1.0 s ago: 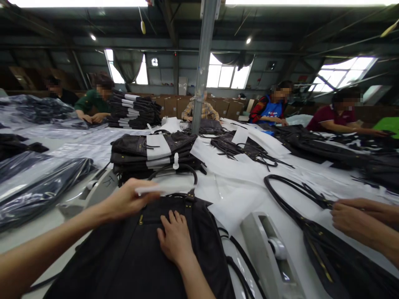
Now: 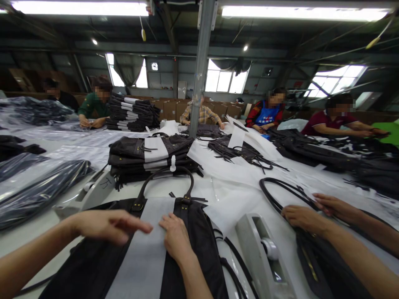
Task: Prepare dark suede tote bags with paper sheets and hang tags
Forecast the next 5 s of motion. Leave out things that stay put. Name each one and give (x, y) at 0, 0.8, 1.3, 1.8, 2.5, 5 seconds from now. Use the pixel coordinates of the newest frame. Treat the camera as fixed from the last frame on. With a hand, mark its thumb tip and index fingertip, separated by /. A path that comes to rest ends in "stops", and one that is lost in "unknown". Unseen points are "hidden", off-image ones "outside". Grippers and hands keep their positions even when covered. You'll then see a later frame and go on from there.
dark suede tote bag: (148, 252) (148, 252) (148, 252) (148, 252) (148, 252) outside
white paper strip: (145, 248) (145, 254) (145, 255) (143, 259) (136, 270) (144, 181)
right hand: (169, 233)/(157, 225) (169, 230)/(160, 229) (168, 228)/(158, 228) (167, 230)/(158, 230) (144, 272)/(145, 250) outside

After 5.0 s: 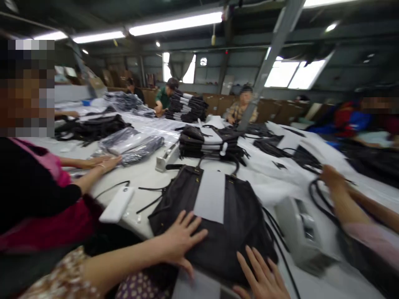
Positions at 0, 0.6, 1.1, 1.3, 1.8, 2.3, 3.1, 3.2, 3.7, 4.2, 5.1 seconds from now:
dark suede tote bag: (211, 218) (206, 212) (209, 208) (208, 207) (206, 207) (203, 203) (207, 205) (206, 204) (208, 207) (205, 205) (205, 205)
left hand: (193, 282)/(208, 231) (163, 231)/(173, 207) (172, 212)/(169, 208) (174, 211)/(170, 204) (174, 210)/(171, 205) (182, 217)/(184, 205) (192, 222)/(192, 207) (186, 217)/(188, 203) (178, 209)/(179, 210) (186, 207)/(187, 208) (203, 205)/(197, 198)
right hand: (241, 283)/(237, 258) (243, 282)/(243, 243) (254, 251)/(263, 245) (260, 256)/(268, 245) (237, 239)/(244, 233) (230, 232)/(238, 226) (235, 230)/(239, 228) (234, 226)/(238, 225) (231, 235)/(235, 227) (227, 223)/(225, 217) (255, 252)/(269, 235)

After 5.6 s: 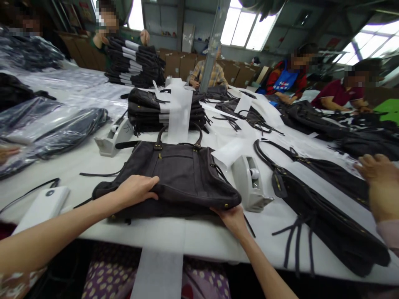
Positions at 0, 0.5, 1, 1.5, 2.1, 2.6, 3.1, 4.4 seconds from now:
left hand: (156, 195)/(153, 187) (157, 197)/(158, 193) (152, 224)/(167, 211) (108, 216)/(85, 201) (123, 195)/(122, 190) (127, 197)/(134, 189) (119, 198)/(127, 201) (131, 206)/(145, 191)
right hand: (211, 205)/(218, 192) (205, 207)/(204, 191) (207, 197)/(201, 196) (182, 205)/(178, 185) (193, 198)/(187, 203) (188, 199)/(186, 201) (214, 204)/(209, 199) unknown

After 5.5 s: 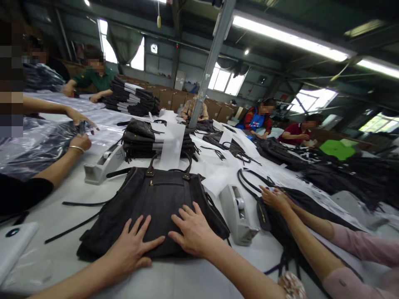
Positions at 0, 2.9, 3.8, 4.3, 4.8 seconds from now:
dark suede tote bag: (159, 212) (184, 191) (174, 191) (181, 187) (176, 192)
left hand: (148, 258)/(161, 233) (201, 197)/(204, 198) stops
right hand: (171, 235)/(174, 223) (217, 213)/(210, 205) (198, 190)/(197, 182) unknown

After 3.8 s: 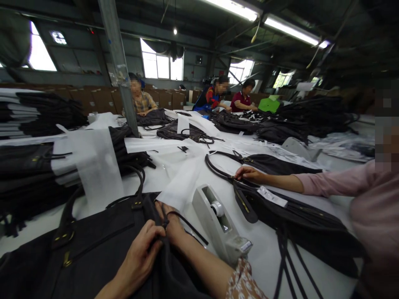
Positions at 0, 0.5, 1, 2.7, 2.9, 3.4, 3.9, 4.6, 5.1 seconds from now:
dark suede tote bag: (103, 257) (105, 251) (106, 257) outside outside outside outside outside outside
left hand: (159, 237)/(164, 237) (155, 238)/(160, 239) (155, 237)/(160, 237) (166, 208)/(155, 195) (171, 212)/(156, 196) (170, 213)/(156, 197) unknown

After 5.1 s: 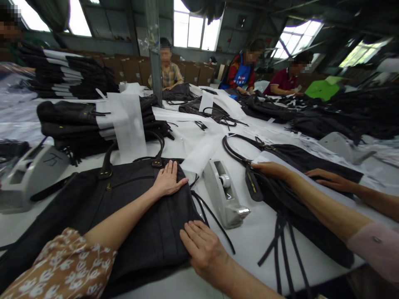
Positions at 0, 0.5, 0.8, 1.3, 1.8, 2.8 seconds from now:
dark suede tote bag: (122, 220) (124, 218) (119, 225) (113, 231) (90, 254) (100, 241)
left hand: (187, 178)/(175, 162) (187, 177)/(175, 161) (184, 184)/(170, 165) (112, 268)/(142, 245) (155, 266)/(162, 230) (140, 261)/(162, 232)
right hand: (184, 249)/(177, 233) (172, 244)/(161, 229) (177, 242)/(160, 230) (176, 245)/(158, 235) (174, 257)/(165, 227) (165, 227)/(158, 207)

